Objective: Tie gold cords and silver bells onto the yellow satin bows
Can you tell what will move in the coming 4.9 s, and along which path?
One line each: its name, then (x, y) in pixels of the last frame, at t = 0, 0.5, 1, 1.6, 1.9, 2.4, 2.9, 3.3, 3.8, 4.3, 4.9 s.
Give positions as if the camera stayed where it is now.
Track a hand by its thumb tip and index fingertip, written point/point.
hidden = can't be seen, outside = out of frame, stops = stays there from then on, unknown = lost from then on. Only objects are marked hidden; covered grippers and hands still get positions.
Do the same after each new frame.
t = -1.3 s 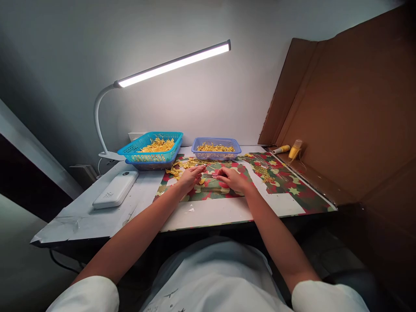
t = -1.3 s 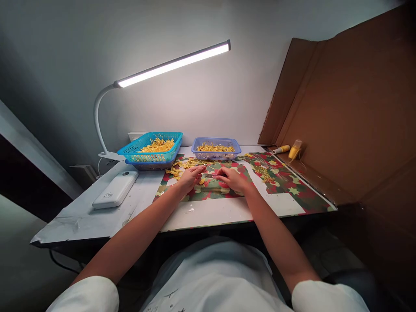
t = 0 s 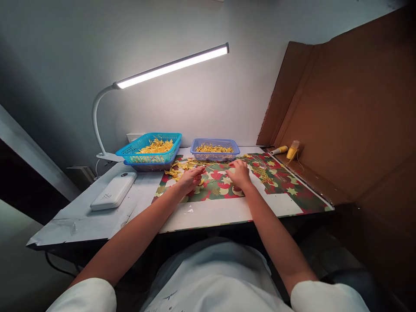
red-handled thread snips: (228, 176) (238, 177) stops
thin gold cord: hidden (205, 175) (203, 175) (204, 176) (205, 175) (207, 178) (210, 178) (214, 183) (222, 179) (226, 181) (217, 168)
left hand: (206, 167)/(204, 169) (208, 169)/(205, 172) (202, 165)/(200, 168) (203, 166)/(201, 168) (205, 167)/(203, 169) (207, 170)/(207, 176) (209, 176)/(205, 183) (216, 191)/(212, 197) (217, 196)/(211, 202) (214, 206)/(208, 210) (200, 184)/(194, 183)
right hand: (225, 172)/(226, 170) (207, 177)/(206, 182) (206, 183)/(206, 188) (209, 180)/(207, 185) (207, 179)/(206, 185) (207, 182)/(205, 186) (210, 170)/(207, 181) (213, 170)/(214, 170) (230, 159)/(233, 160) (238, 159)/(242, 158) (235, 155)/(234, 154)

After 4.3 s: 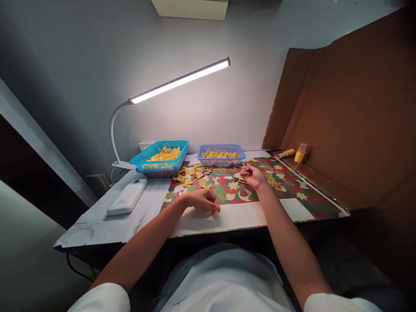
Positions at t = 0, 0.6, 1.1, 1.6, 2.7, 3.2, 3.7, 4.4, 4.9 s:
yellow satin bow: (204, 185) (207, 187) (207, 184) hidden hidden (211, 187) (212, 183) (219, 179) (218, 181)
thin gold cord: (232, 186) (223, 173) (219, 175) (229, 190) (230, 183) (233, 175) (221, 181) stops
left hand: (221, 211)/(216, 215) (207, 190)/(201, 188) (215, 184)/(215, 183) (221, 199)/(226, 194) (220, 199)/(224, 192) (210, 183)/(208, 180) (212, 183)/(208, 184) (220, 182)/(214, 182) (219, 184)/(216, 182)
right hand: (244, 163)/(247, 163) (241, 160)/(240, 159) (227, 172)/(226, 176) (236, 195)/(238, 194) (239, 184)/(235, 183) (248, 164)/(248, 167) (225, 181)/(227, 184) (222, 179)/(222, 182) (221, 181)/(221, 183)

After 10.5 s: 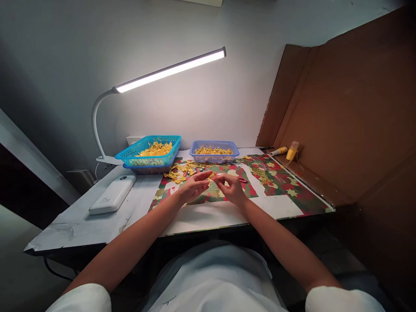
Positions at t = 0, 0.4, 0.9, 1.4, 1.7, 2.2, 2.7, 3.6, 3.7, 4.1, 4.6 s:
yellow satin bow: (213, 176) (213, 177) (213, 176) (213, 177) (214, 176) (212, 180) (211, 180) (208, 184) (206, 187) stops
thin gold cord: (214, 178) (214, 177) (214, 178) (214, 178) (216, 176) (215, 177) (215, 176) (222, 164) (216, 167) (211, 171) (206, 172)
left hand: (209, 183)/(210, 173) (209, 183)/(210, 173) (209, 183)/(209, 173) (211, 185)/(212, 174) (211, 183)/(212, 173) (216, 187)/(218, 176) (216, 186)/(219, 176) (204, 184)/(208, 179) (198, 179)/(201, 174) (198, 175)/(200, 176) (202, 172)/(202, 163)
right hand: (216, 181)/(214, 184) (216, 181)/(214, 184) (216, 181)/(214, 184) (213, 181)/(215, 187) (216, 178)/(216, 178) (213, 180)/(211, 183) (212, 180)/(211, 183) (238, 148)/(238, 150) (229, 150)/(230, 151) (213, 165)/(215, 165) (207, 174)/(208, 176)

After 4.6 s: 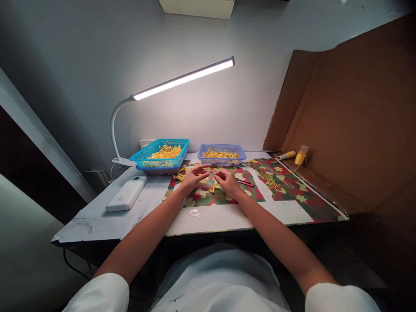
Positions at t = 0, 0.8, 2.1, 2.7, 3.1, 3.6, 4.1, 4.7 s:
left hand: (210, 174)/(209, 166) (210, 182)/(209, 179) (210, 177)/(208, 173) stops

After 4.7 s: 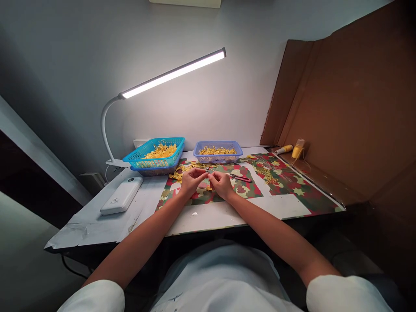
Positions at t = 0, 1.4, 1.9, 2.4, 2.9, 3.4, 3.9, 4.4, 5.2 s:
yellow satin bow: (209, 188) (209, 188) (212, 184) (204, 176) (195, 167) (212, 172) (209, 175) (209, 176) (204, 174)
thin gold cord: (209, 176) (210, 175) (217, 171) (216, 169) (210, 166) (216, 168) (216, 170) (234, 168) (231, 174)
left hand: (209, 174)/(206, 173) (210, 171)/(208, 174) (212, 189)/(208, 188) (210, 178)/(204, 175) (199, 172)/(197, 164) (220, 179)/(218, 172) (219, 178)/(216, 175) (218, 179)/(215, 177) (212, 174)/(212, 173)
right hand: (209, 175)/(211, 183) (209, 172)/(210, 176) (225, 159)/(223, 160) (225, 162)/(225, 163) (226, 162)/(228, 164) (217, 166)/(217, 168) (221, 164)/(221, 167) (265, 150)/(266, 151) (261, 163)/(260, 164)

